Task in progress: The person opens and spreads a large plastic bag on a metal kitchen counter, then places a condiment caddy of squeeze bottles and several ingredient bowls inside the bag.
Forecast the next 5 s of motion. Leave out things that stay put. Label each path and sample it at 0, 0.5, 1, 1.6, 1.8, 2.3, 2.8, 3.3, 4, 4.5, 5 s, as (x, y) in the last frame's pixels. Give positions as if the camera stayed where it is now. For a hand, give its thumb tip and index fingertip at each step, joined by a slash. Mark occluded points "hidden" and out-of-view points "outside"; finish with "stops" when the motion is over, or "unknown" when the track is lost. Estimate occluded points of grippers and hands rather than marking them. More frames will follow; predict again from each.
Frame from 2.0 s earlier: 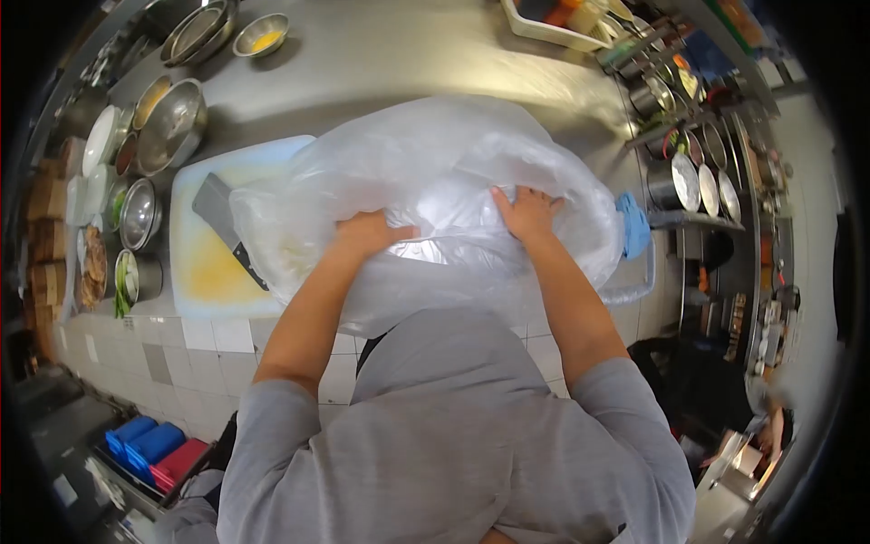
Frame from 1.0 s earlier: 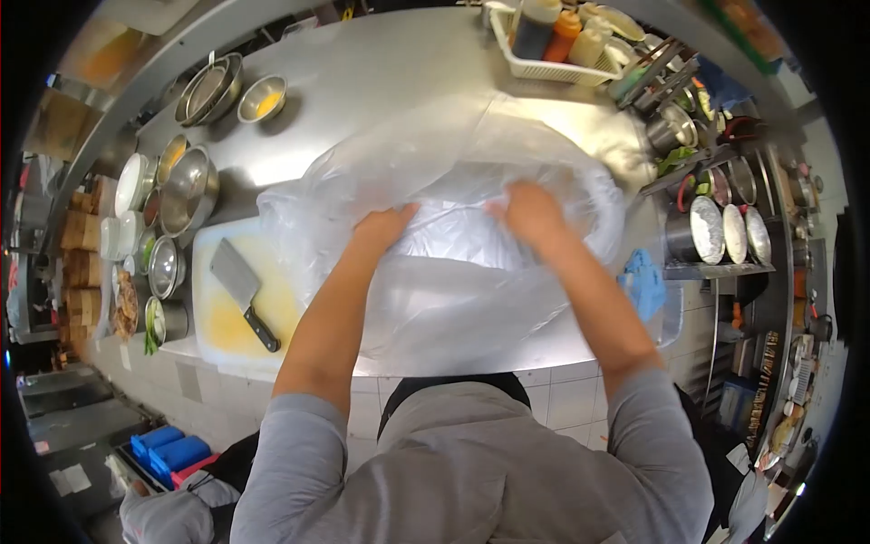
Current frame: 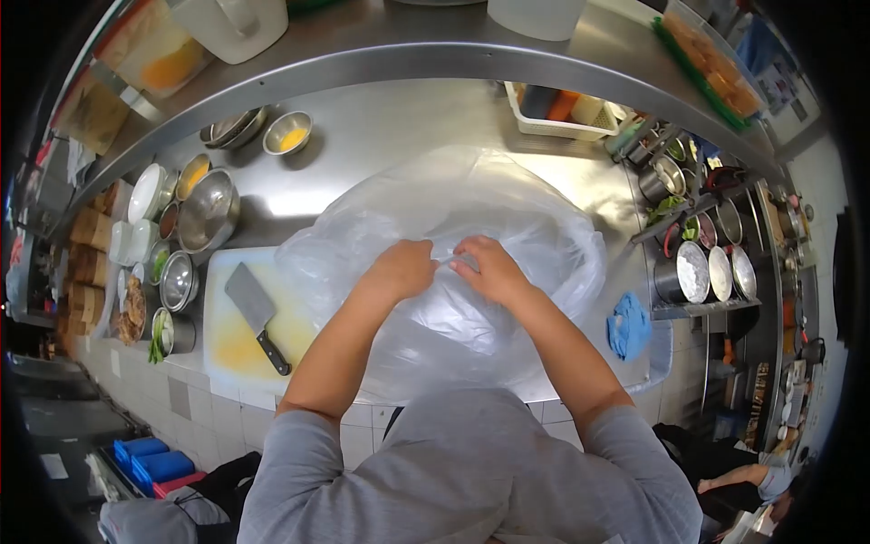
white caddy of squeeze bottles: (560, 112) (560, 112) (569, 138) (577, 170) (580, 180) (610, 185) (596, 183) (602, 167) (529, 303) (454, 261) (462, 247)
left hand: (434, 258)/(420, 237) (406, 229)/(395, 219) (421, 286)/(413, 258) (477, 343)/(462, 325) (514, 294)/(510, 266) (500, 131)/(502, 120) (513, 103)/(513, 94) (534, 103)/(537, 93) (445, 287)/(437, 280) (380, 247)/(370, 246) (403, 186)/(389, 195)
right hand: (454, 273)/(455, 253) (457, 279)/(457, 241) (533, 164)/(530, 170) (563, 138)/(562, 140) (567, 150)/(569, 154) (639, 183)/(639, 186) (618, 171)/(623, 160) (665, 186)/(665, 181) (610, 313)/(613, 302) (530, 263)/(533, 253) (513, 176)/(504, 193)

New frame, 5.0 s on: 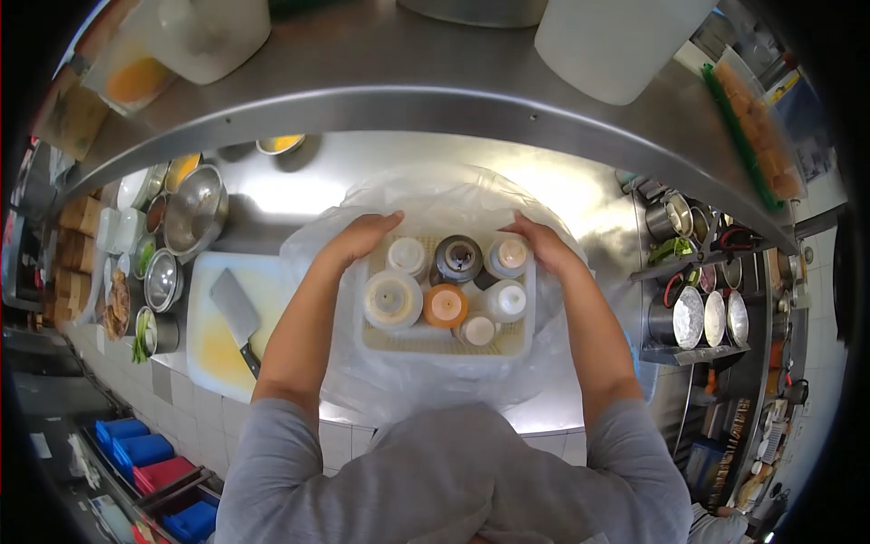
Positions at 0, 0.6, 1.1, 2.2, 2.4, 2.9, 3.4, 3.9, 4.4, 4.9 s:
large clear plastic bag: (438, 292) (431, 288) (436, 313) (438, 283) stops
left hand: (400, 212)/(383, 215) (352, 236)/(362, 228) (387, 262)/(379, 237) (390, 247)/(383, 217) (386, 248)/(380, 219) (357, 372)/(348, 351) (364, 403)/(339, 393) (370, 407)/(342, 393) stops
right hand: (519, 209)/(507, 223) (529, 252)/(514, 245) (526, 265)/(531, 248) (539, 471)/(569, 463) (527, 483)/(562, 476) (593, 410)/(619, 391) (596, 395)/(615, 376) stops

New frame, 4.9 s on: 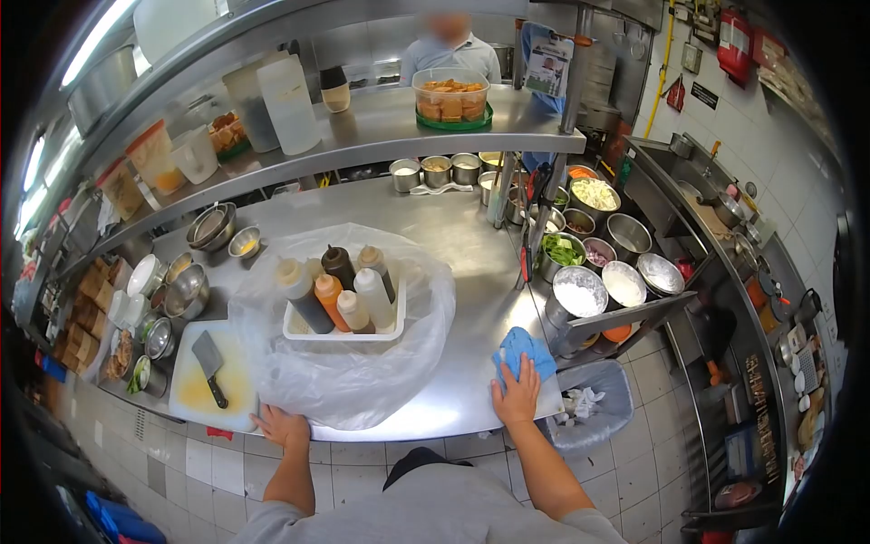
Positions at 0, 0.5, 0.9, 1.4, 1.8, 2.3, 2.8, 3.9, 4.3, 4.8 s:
right hand: (495, 381)/(504, 363) (496, 381)/(504, 363) (496, 381)/(503, 363) (495, 381)/(502, 363) (495, 382)/(502, 363) (494, 381)/(500, 362) (496, 381)/(503, 362) (497, 381)/(504, 362) (503, 376)/(513, 361) (415, 326)/(413, 327)

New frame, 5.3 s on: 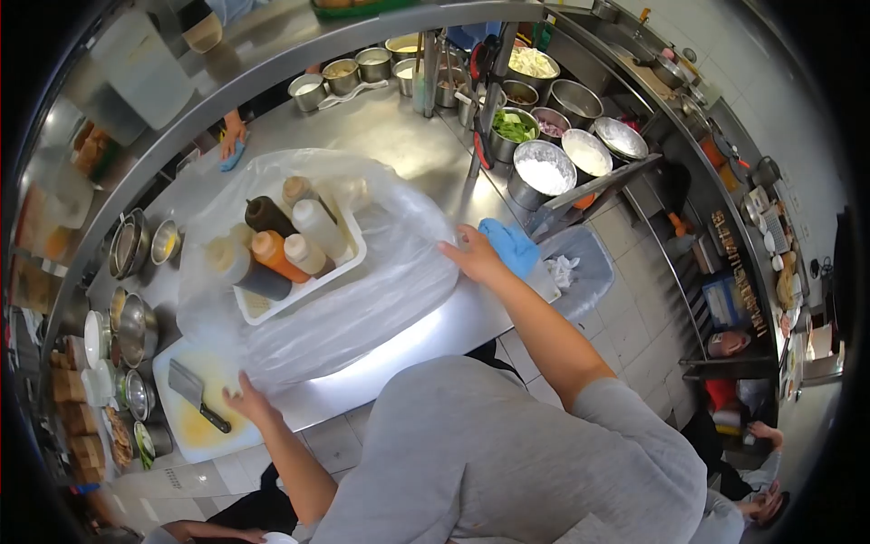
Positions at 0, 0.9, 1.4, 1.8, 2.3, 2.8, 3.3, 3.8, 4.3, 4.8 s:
large clear plastic bag: (313, 268) (304, 266) (304, 266) (304, 266) (304, 266) (304, 266) (312, 259) (332, 239) (322, 250) (317, 252)
steel pot with utensils: hidden (482, 113) (525, 83) (551, 173) (401, 207) (374, 192) (376, 199) stops
steel container of white starch: (542, 174) (542, 174) (542, 174) (542, 174) (542, 174) (542, 174) (542, 174) (542, 174) (541, 169) (485, 214)
left hand: (249, 372)/(239, 377) (416, 314)/(397, 303) (411, 318)/(392, 305) (412, 320)/(393, 306) (407, 327)/(390, 317) (404, 329)/(389, 320) (409, 325)/(396, 314) (416, 323)/(393, 303) (408, 319)/(399, 308) (421, 287)/(404, 271)
right hand: (447, 244)/(467, 224) (473, 113)/(473, 112) (536, 90)/(537, 83) (576, 204)/(581, 195) (413, 246)/(411, 242) (382, 224)/(373, 209) (425, 261)/(419, 241) (468, 228)/(468, 212) (522, 169)/(512, 178) (485, 239)/(474, 232)

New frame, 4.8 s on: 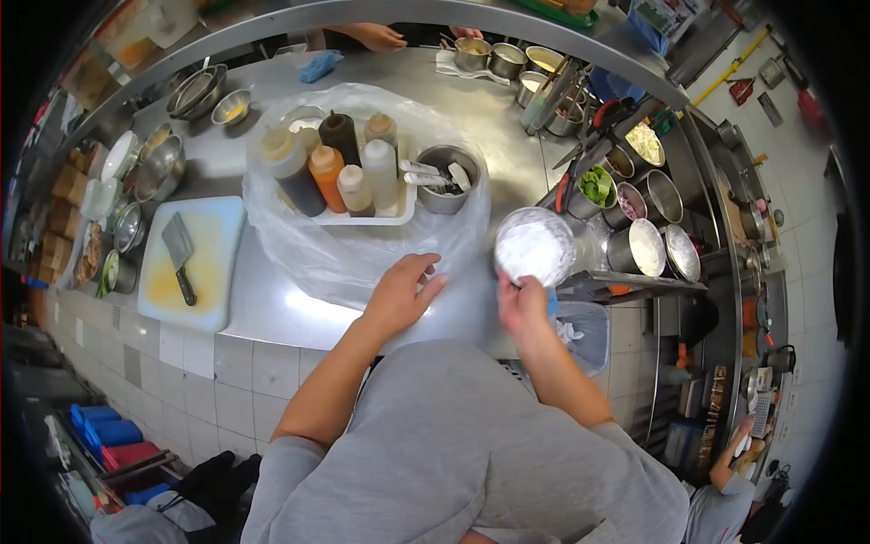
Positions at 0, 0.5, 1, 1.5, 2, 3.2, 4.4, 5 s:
large clear plastic bag: (367, 197) (367, 197) (370, 201) (393, 195) (384, 199) (384, 199) (384, 199) (358, 207)
steel container of white starch: (534, 249) (411, 264) (408, 234) (448, 248) (441, 245) stops
steel container of cream flour: (639, 249) (639, 249) (639, 249) (639, 249) (643, 248) (598, 233) (596, 293) (463, 260)
left hand: (445, 280)/(437, 256) (384, 288)/(387, 282) (390, 264)/(395, 261) (438, 277)/(430, 270) (357, 299)/(334, 290) (584, 244)/(548, 201) (591, 294)/(566, 250) (326, 231)/(277, 248)
right hand: (521, 271)/(515, 259) (444, 290)/(437, 292) (456, 244)/(455, 243) (500, 265)/(497, 257) (637, 241)/(618, 235) (624, 259)/(611, 268) (641, 325)/(624, 323) (482, 289)/(475, 280)

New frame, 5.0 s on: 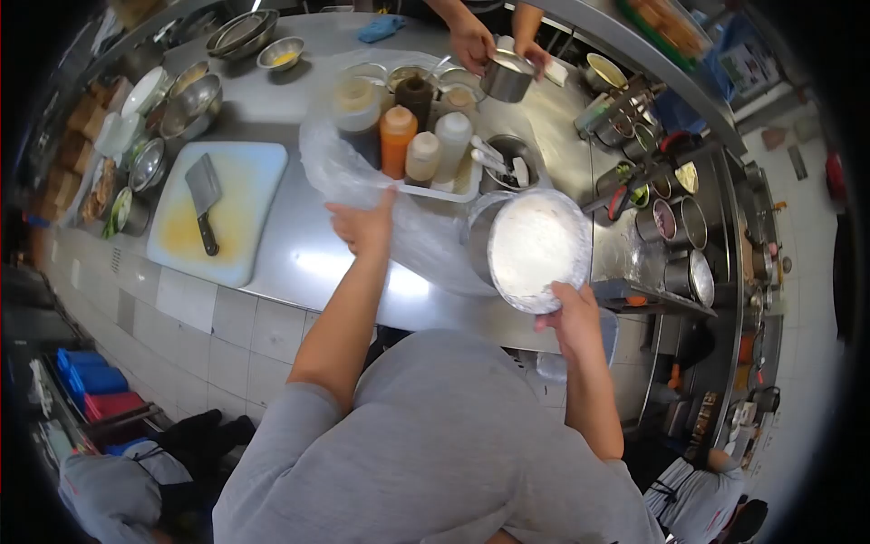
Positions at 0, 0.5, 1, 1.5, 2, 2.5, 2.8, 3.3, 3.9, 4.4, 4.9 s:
steel container of cream flour: (538, 250) (411, 234) stops
steel container with powder-dusted bowl top: (692, 277) (692, 277) (692, 277) (697, 281) (702, 272) (717, 260) (706, 256) (405, 187) (346, 210) (335, 217) (337, 218)
left hand: (389, 195)/(328, 205) (346, 254)/(323, 224) (339, 254)/(315, 236) (358, 270)/(319, 266) (351, 321)/(307, 329) (339, 201)/(269, 182) (306, 206)/(288, 195) (303, 188)/(265, 158) (293, 222)/(287, 216) (303, 225)/(295, 210) (303, 215)/(304, 209)
right hand: (556, 281)/(546, 271) (432, 255)/(427, 255) (478, 251)/(478, 250) (701, 267)/(682, 269) (688, 235)/(675, 244) (713, 256)/(702, 262) (687, 279)/(682, 275) (386, 224)/(396, 208) (341, 234)/(350, 226) (336, 235)/(366, 242) (336, 296)/(357, 267)

